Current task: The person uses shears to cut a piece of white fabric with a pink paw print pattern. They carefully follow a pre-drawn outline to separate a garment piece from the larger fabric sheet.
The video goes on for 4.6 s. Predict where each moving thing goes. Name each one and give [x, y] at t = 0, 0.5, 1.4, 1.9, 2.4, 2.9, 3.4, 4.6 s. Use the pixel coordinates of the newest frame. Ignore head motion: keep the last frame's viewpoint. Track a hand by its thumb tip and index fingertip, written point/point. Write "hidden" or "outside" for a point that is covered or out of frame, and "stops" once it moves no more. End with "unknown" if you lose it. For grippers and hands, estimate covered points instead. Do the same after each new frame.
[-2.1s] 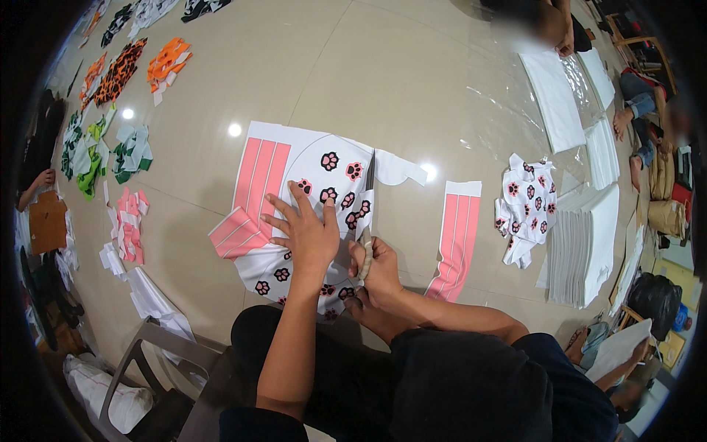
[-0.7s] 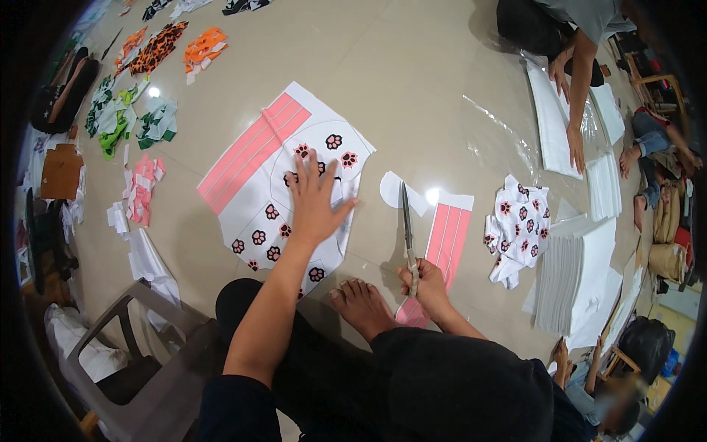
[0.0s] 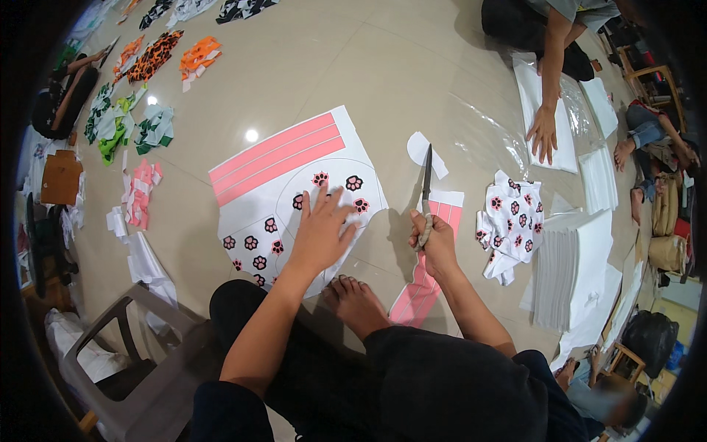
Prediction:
large metal shears with wrapped handles: [425, 199] [403, 274] [395, 256] [395, 256] [396, 257] [397, 258] [395, 249] [394, 242]
left hand: [354, 230]/[354, 206] [370, 219]/[364, 190] [370, 219]/[366, 216] stops
right hand: [411, 215]/[419, 228] [397, 301]/[406, 305] [386, 282]/[394, 287] [386, 281]/[394, 287] [388, 284]/[396, 288] [390, 285]/[398, 289] [388, 278]/[397, 282] [387, 271]/[396, 274]

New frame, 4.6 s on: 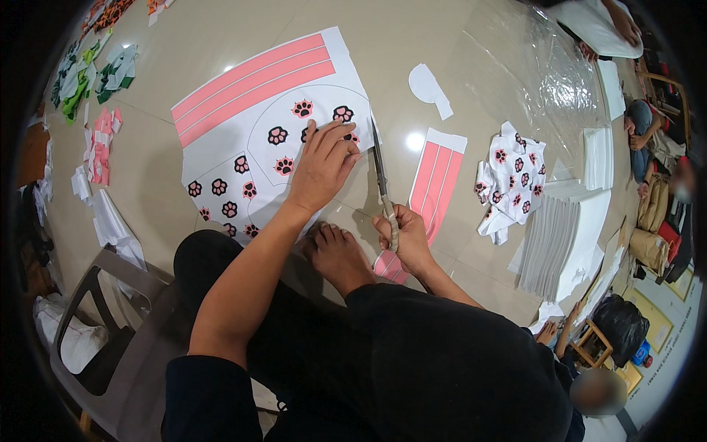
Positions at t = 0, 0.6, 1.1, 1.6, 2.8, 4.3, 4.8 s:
large metal shears with wrapped handles: [382, 186] [383, 182] [382, 178] [380, 172] [381, 150] [370, 74] [353, 80]
white paw print fabric sheet with pink band: [275, 135] [276, 134] [276, 134] [276, 134] [276, 133] [263, 105] [251, 109]
small rounded white fabric scrap: [429, 88] [429, 88] [429, 88] [429, 88] [429, 88] [394, 92] [380, 97]
right hand: [373, 218]/[383, 222] [372, 214]/[381, 218] [371, 210]/[380, 216] [368, 203]/[379, 209] [367, 178]/[377, 187] [383, 116]/[393, 102] [364, 120]/[374, 106]

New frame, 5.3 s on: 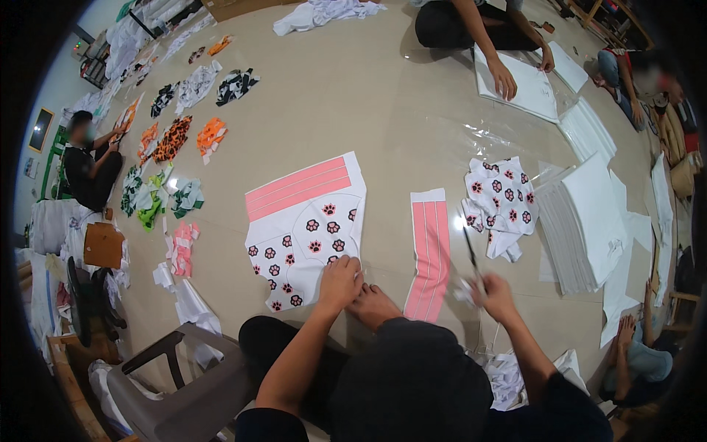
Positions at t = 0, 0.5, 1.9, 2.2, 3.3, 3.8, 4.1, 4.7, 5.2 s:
large metal shears with wrapped handles: [473, 260] [480, 298] [424, 264] [418, 264] [400, 266] [396, 261] stops
white paw print fabric sheet with pink band: [306, 229] [311, 230] [317, 198] stops
left hand: [363, 271]/[356, 269] [369, 242]/[343, 216] [328, 229]/[303, 204] [304, 244]/[275, 223] [364, 242]/[361, 236] stops
right hand: [472, 292]/[476, 288] [470, 328]/[485, 326] [423, 291]/[433, 293] [419, 291]/[427, 292] [399, 291]/[408, 296] [392, 285]/[400, 290] [387, 281]/[396, 289] stops

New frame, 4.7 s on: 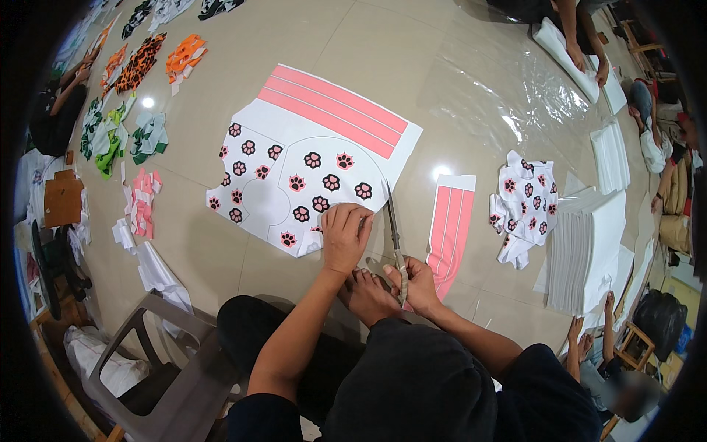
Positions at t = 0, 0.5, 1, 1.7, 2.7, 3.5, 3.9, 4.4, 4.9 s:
right hand: [385, 266]/[394, 275] [386, 266]/[395, 275] [390, 269]/[398, 276] [392, 269]/[400, 275] [393, 263]/[404, 270] [403, 274]/[411, 278] [398, 269]/[407, 273] [397, 262]/[408, 267] [398, 261]/[410, 267]

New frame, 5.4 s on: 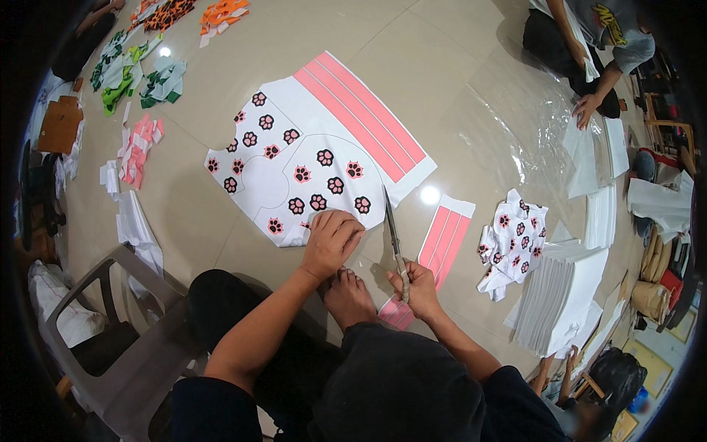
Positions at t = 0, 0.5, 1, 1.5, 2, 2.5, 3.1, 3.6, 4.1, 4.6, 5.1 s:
large metal shears with wrapped handles: [395, 244] [398, 246] [398, 234] [398, 234] [400, 233] [403, 234] [400, 224] [401, 222] [403, 221] [402, 212] [403, 212]
right hand: [387, 273]/[395, 277] [390, 274]/[397, 278] [389, 261]/[398, 268] [390, 261]/[401, 267] [396, 263]/[408, 268] [401, 266]/[412, 269] [398, 256]/[410, 260] [400, 255]/[411, 259] [402, 252]/[414, 254] [403, 244]/[415, 246] [406, 245]/[421, 247]

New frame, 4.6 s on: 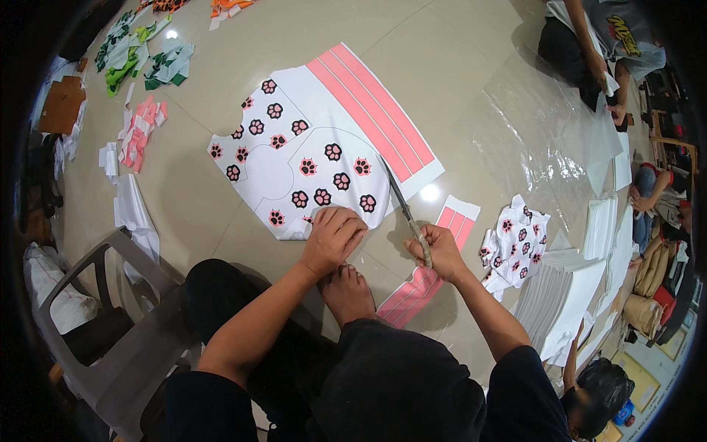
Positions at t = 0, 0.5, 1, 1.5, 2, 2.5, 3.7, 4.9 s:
large metal shears with wrapped handles: [407, 210] [408, 210] [406, 199] [408, 198] [412, 194] [410, 188] [408, 176] [405, 163]
right hand: [406, 242]/[418, 245] [409, 243]/[424, 246] [410, 231]/[421, 234] [412, 231]/[425, 233] [418, 227]/[430, 227] [418, 218]/[433, 217] [419, 206]/[433, 205] [421, 191]/[437, 189]

